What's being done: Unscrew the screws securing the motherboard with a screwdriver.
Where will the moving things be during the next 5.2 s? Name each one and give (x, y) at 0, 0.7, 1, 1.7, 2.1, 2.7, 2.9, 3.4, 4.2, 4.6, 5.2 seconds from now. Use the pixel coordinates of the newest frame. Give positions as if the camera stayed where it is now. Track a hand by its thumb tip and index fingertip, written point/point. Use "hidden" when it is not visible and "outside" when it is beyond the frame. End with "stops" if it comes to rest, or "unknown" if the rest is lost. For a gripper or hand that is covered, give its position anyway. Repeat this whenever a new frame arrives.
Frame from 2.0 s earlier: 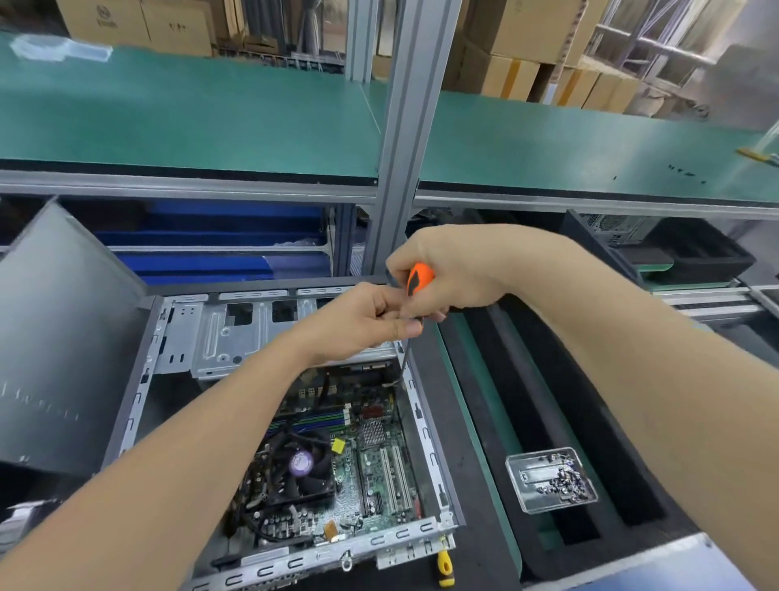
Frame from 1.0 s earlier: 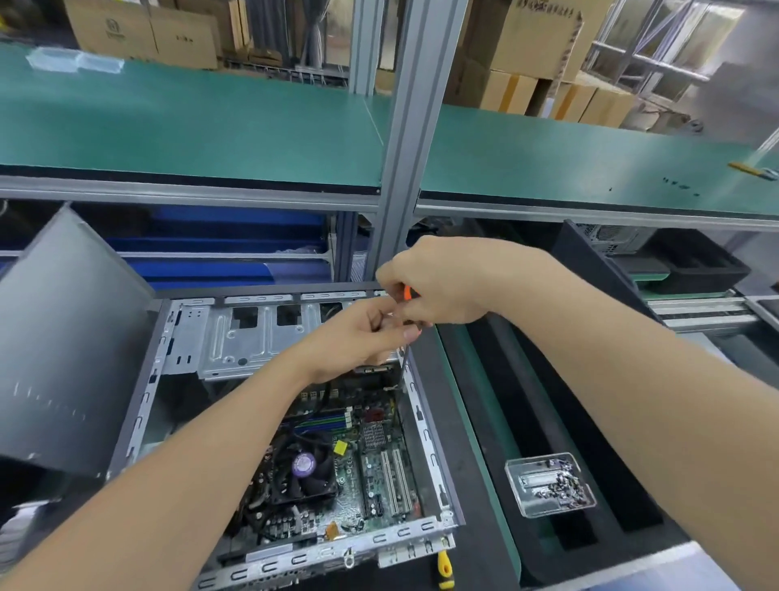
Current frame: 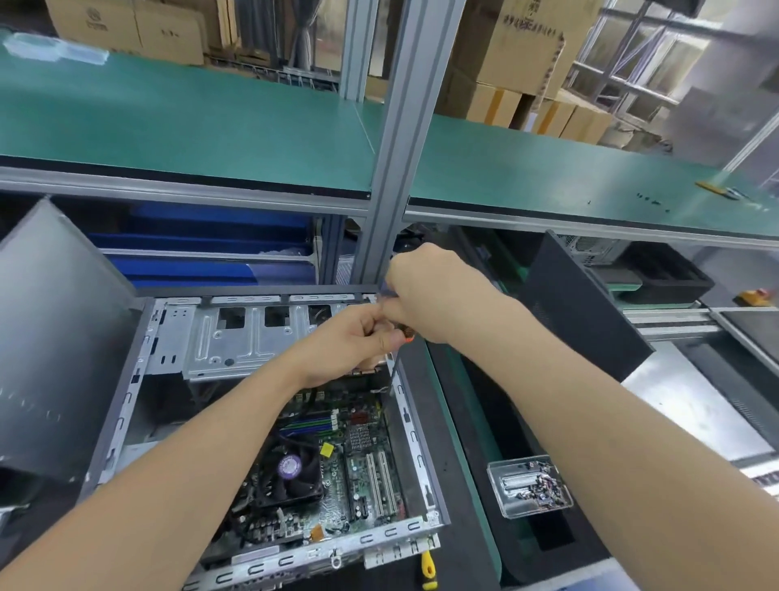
orange and black screwdriver: (404, 331) (401, 323) (403, 331) (405, 318) (406, 321) (401, 332) (402, 320) (404, 332) (401, 322) (406, 330) (404, 315)
left hand: (402, 333)/(417, 329) (410, 342)/(416, 349) (413, 346)/(421, 358) (418, 337)/(424, 342) (418, 342)/(421, 348) (410, 337)/(393, 340) (422, 337)/(399, 345) (423, 344)/(409, 350) (414, 340)/(422, 338) (414, 342)/(424, 342) (416, 333)/(420, 327)
right hand: (393, 292)/(405, 294) (394, 325)/(399, 323) (390, 267)/(413, 275) (393, 323)/(408, 314) (383, 327)/(396, 317) (384, 296)/(393, 300) (392, 328)/(391, 319) (349, 308)/(388, 301) (407, 328)/(401, 332) (372, 320)/(390, 306) (391, 313)/(402, 304)

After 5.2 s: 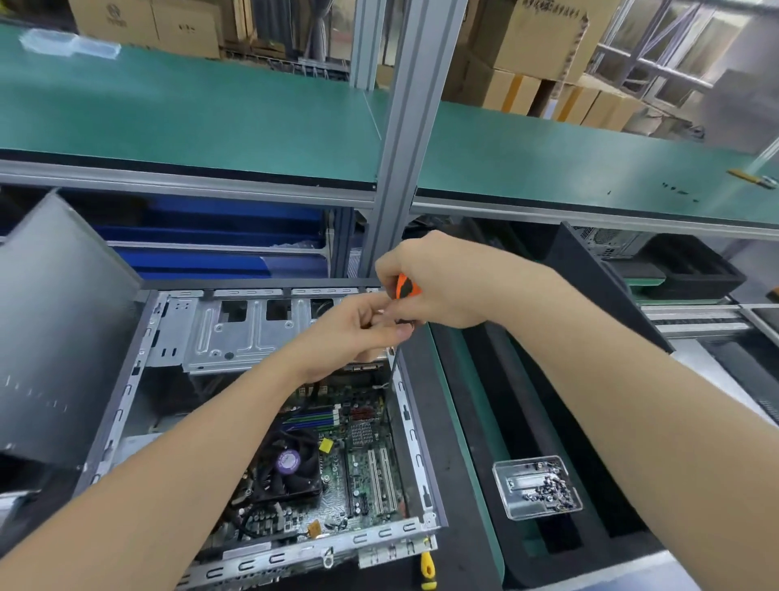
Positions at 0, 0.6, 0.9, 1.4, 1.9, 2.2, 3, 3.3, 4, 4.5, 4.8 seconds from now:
orange and black screwdriver: (402, 311) (407, 313) (399, 324) (398, 315) (404, 328) (399, 327) (380, 319) (384, 312) (390, 320) stops
left hand: (414, 329)/(418, 324) (419, 332)/(424, 331) (415, 336)/(406, 340) (422, 334)/(423, 342) (422, 354)/(408, 358) (424, 346)/(406, 353) (353, 388)/(361, 383) (339, 409)/(353, 413) (343, 413)/(356, 411) stops
right hand: (387, 309)/(399, 299) (362, 283)/(415, 287) (368, 277)/(400, 283) (414, 322)/(395, 323) (378, 281)/(399, 280) (383, 291)/(393, 291) (357, 321)/(379, 339) (362, 300)/(383, 324) (372, 308)/(390, 335) stops

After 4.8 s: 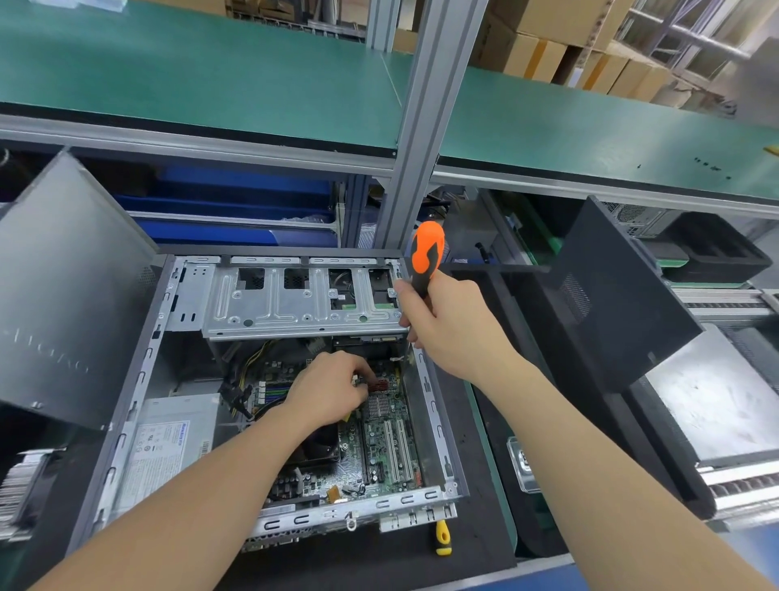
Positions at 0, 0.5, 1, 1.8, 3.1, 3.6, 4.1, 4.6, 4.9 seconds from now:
orange and black screwdriver: (419, 292) (415, 296) (435, 299) (440, 313) (436, 316) (412, 339) (351, 510) (379, 360) (423, 279)
left hand: (363, 383)/(375, 380) (364, 383)/(376, 380) (383, 383)/(403, 382) (375, 383)/(400, 389) (379, 383)/(399, 390) (403, 384)/(408, 386) (382, 409)/(382, 409) (391, 376)/(391, 382) (396, 380)/(400, 375)
right hand: (400, 280)/(416, 307) (396, 287)/(413, 310) (419, 282)/(426, 306) (424, 294)/(429, 317) (422, 297)/(428, 320) (437, 324)/(411, 304) (400, 409)/(364, 412) (351, 367)/(366, 339) (408, 278)/(420, 274)

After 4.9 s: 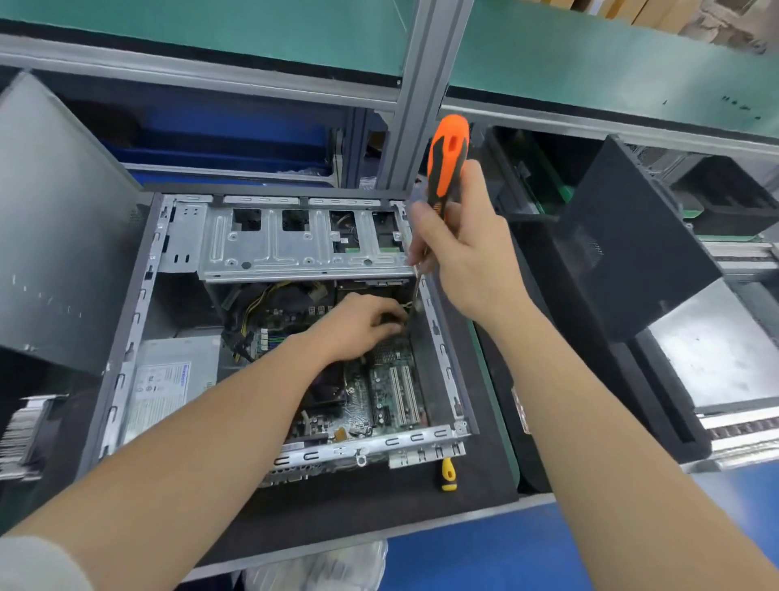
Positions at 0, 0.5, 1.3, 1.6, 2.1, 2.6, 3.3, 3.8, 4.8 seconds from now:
orange and black screwdriver: (436, 207) (413, 214) (418, 219) (412, 224) (428, 227) (430, 233) (445, 233) (433, 238) (425, 205)
left hand: (402, 324)/(406, 321) (384, 325)/(401, 325) (384, 331)/(400, 333) (386, 332)/(402, 333) (415, 264)/(421, 245) (441, 249)/(447, 269) (455, 244)/(455, 256) (464, 245)/(461, 259) (379, 335)/(395, 333)
right hand: (420, 206)/(432, 203) (399, 208)/(411, 199) (403, 212)/(416, 203) (399, 222)/(401, 208) (425, 235)/(417, 211) (415, 216)/(441, 223) (462, 230)/(452, 241) (407, 174)/(449, 173) (402, 195)/(418, 218)

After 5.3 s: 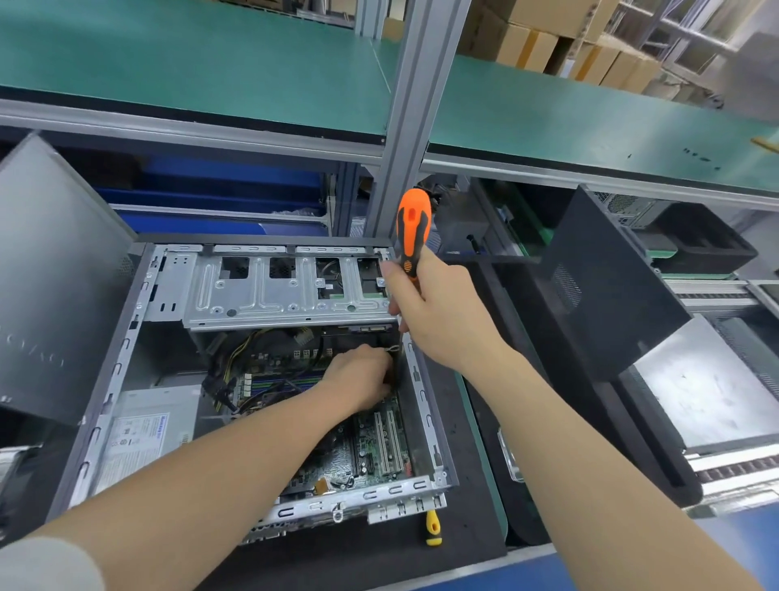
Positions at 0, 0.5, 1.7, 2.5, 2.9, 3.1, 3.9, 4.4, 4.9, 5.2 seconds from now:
orange and black screwdriver: (409, 271) (405, 268) (399, 267) (395, 277) (407, 248) (407, 244) (386, 274) (364, 306) stops
left hand: (385, 384)/(382, 375) (367, 388)/(381, 359) (349, 366)/(359, 364) (349, 361)/(361, 362) (376, 391)/(381, 372) (390, 389)/(385, 372) (350, 364)/(347, 374) (376, 383)/(374, 396) (370, 390)/(367, 402) (370, 390)/(366, 402)
right hand: (388, 262)/(402, 282) (384, 260)/(402, 282) (379, 259)/(396, 281) (375, 268)/(390, 288) (388, 240)/(398, 264) (389, 235)/(398, 259) (367, 265)/(372, 287) (348, 296)/(355, 314) (345, 300)/(349, 317) (344, 300)/(348, 317)

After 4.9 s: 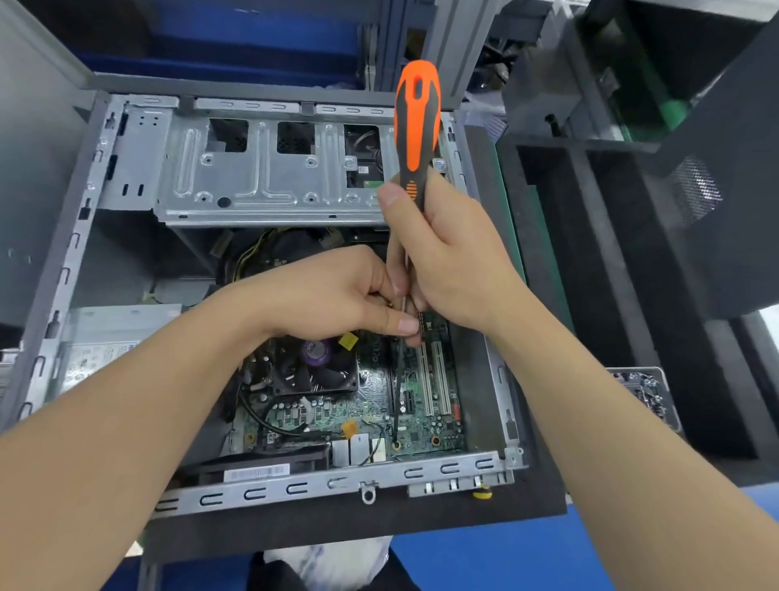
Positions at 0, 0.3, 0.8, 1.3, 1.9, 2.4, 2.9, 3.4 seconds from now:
orange and black screwdriver: (410, 207) (410, 206) (407, 217) (416, 206) (415, 209) (440, 281) (504, 402) (554, 442)
left hand: (418, 323)/(413, 340) (419, 324)/(412, 340) (417, 345)/(418, 353) (424, 337)/(422, 348) (425, 344)/(422, 350) (425, 372)/(435, 389) (467, 453)/(475, 471) (519, 461)/(431, 393)
right hand: (387, 187)/(393, 215) (385, 187)/(391, 216) (375, 212)/(381, 231) (380, 201)/(385, 221) (381, 213)/(387, 230) (410, 300)/(408, 306) (478, 208)/(685, 279) (556, 445)/(599, 444)

